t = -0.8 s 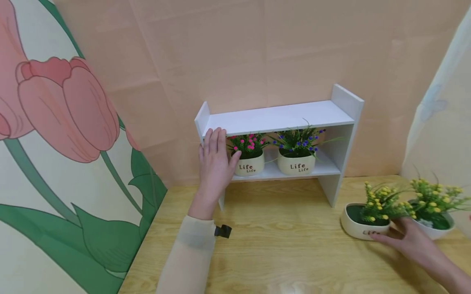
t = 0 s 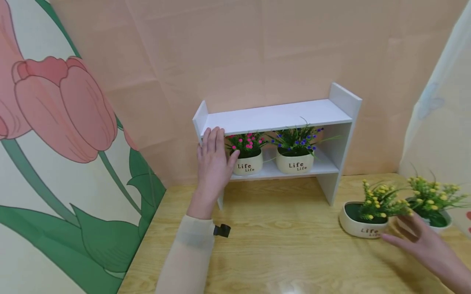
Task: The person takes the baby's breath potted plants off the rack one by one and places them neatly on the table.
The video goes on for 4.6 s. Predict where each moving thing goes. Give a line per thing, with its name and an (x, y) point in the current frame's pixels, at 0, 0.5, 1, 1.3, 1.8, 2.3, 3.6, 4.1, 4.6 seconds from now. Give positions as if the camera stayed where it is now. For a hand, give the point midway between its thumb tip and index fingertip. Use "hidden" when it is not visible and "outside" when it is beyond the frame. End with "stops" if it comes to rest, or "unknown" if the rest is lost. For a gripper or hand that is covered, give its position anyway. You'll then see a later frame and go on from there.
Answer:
right hand: (402, 216) (415, 213) (417, 207) (412, 204) (395, 194) (377, 185) (330, 166) (322, 158) (316, 153)

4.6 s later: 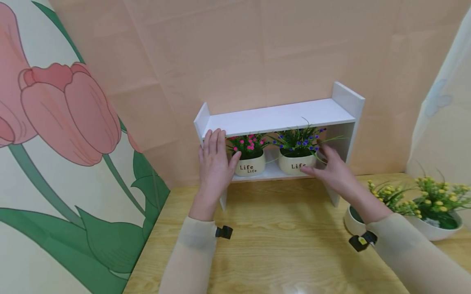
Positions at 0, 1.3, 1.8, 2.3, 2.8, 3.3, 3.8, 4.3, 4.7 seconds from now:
blue-flowered plant in cream pot: (297, 154) (298, 154) (298, 154) (298, 154) (297, 155) (298, 156) (300, 161) (303, 167) (304, 172)
right hand: (319, 153) (311, 154) (310, 153) (311, 151) (312, 151) (313, 153) (318, 159) (315, 167) (317, 171)

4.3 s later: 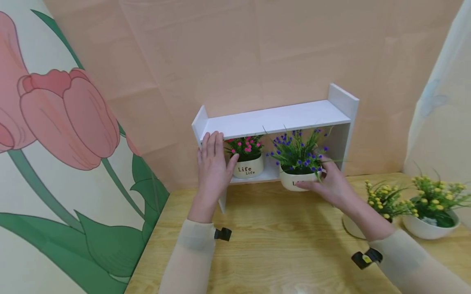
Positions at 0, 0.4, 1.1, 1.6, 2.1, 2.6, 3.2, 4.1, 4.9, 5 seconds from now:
blue-flowered plant in cream pot: (300, 167) (301, 172) (306, 183) (309, 192) (310, 200) (310, 207) (310, 211) (310, 214) stops
right hand: (312, 167) (314, 171) (321, 182) (325, 192) (324, 202) (322, 210) stops

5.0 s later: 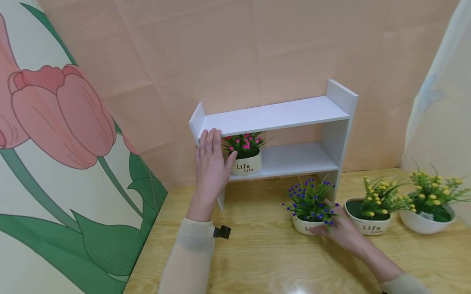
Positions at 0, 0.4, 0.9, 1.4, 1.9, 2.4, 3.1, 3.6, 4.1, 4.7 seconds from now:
right hand: (321, 210) (328, 212) (334, 217) (350, 223) (360, 216) (356, 196) (333, 168) (327, 153) (326, 139) (326, 133)

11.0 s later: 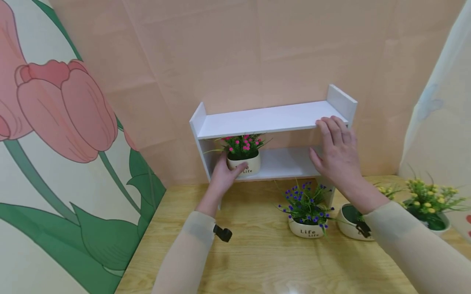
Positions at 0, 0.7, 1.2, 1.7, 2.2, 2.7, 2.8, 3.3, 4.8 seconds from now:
pink-flowered plant in cream pot: (244, 156) (244, 157) (243, 159) (243, 164) (242, 173) (241, 183) (241, 186) (242, 198) (248, 213)
left hand: (247, 155) (248, 157) (249, 159) (248, 164) (247, 174) (245, 184) (245, 187) (245, 198) (250, 213)

